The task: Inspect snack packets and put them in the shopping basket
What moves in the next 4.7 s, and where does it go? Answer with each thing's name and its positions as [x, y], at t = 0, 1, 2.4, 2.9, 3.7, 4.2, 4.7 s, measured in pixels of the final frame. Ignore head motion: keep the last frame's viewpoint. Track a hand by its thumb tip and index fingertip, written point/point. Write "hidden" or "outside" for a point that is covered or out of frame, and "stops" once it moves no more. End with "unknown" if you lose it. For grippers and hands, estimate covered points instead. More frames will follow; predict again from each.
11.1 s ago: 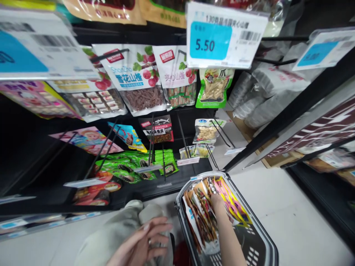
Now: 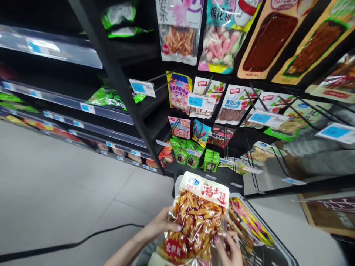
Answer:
stack of chicken wing packets: [195, 222] [189, 229] [192, 228] [192, 229] [193, 229] [185, 227] hidden
left hand: [182, 230]/[189, 211] [177, 214]/[185, 221] [181, 219]/[184, 222] [180, 219]/[183, 225] [181, 218]/[183, 224] [181, 215]/[183, 223] unknown

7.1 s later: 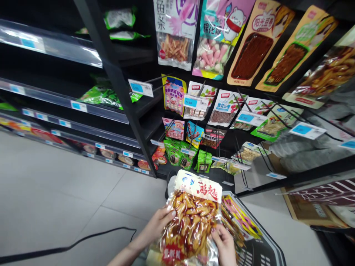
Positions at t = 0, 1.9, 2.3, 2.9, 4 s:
stack of chicken wing packets: [189, 222] [185, 217] [180, 213] [182, 218] [191, 222]
chicken wing packet: [191, 222] hidden [232, 227] [214, 207] hidden
left hand: [177, 212]/[176, 223] [170, 219]/[175, 211] [161, 216]/[169, 202] [169, 221]/[173, 218] [182, 228]/[187, 220]

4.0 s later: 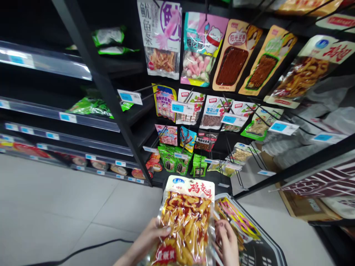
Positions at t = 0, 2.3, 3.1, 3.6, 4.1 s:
stack of chicken wing packets: [185, 225] [187, 225] [186, 227] [199, 199] [192, 207]
left hand: [174, 231]/[180, 222] [168, 216]/[171, 220] [169, 212]/[170, 220] [185, 182]/[187, 188] [173, 198]/[177, 199]
right hand: [219, 223]/[215, 227] [164, 236]/[165, 225] [210, 224]/[217, 225] [225, 196]/[226, 183] [217, 210]/[219, 196]

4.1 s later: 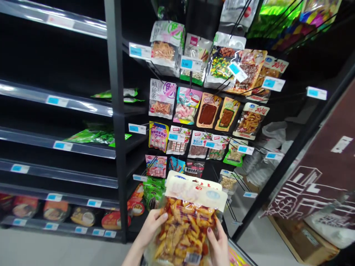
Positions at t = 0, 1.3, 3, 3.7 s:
stack of chicken wing packets: [186, 225] [183, 231] [169, 225] [167, 226]
left hand: [169, 212]/[170, 219] [167, 219]/[172, 216] [172, 224]/[174, 228] [172, 224]/[172, 230]

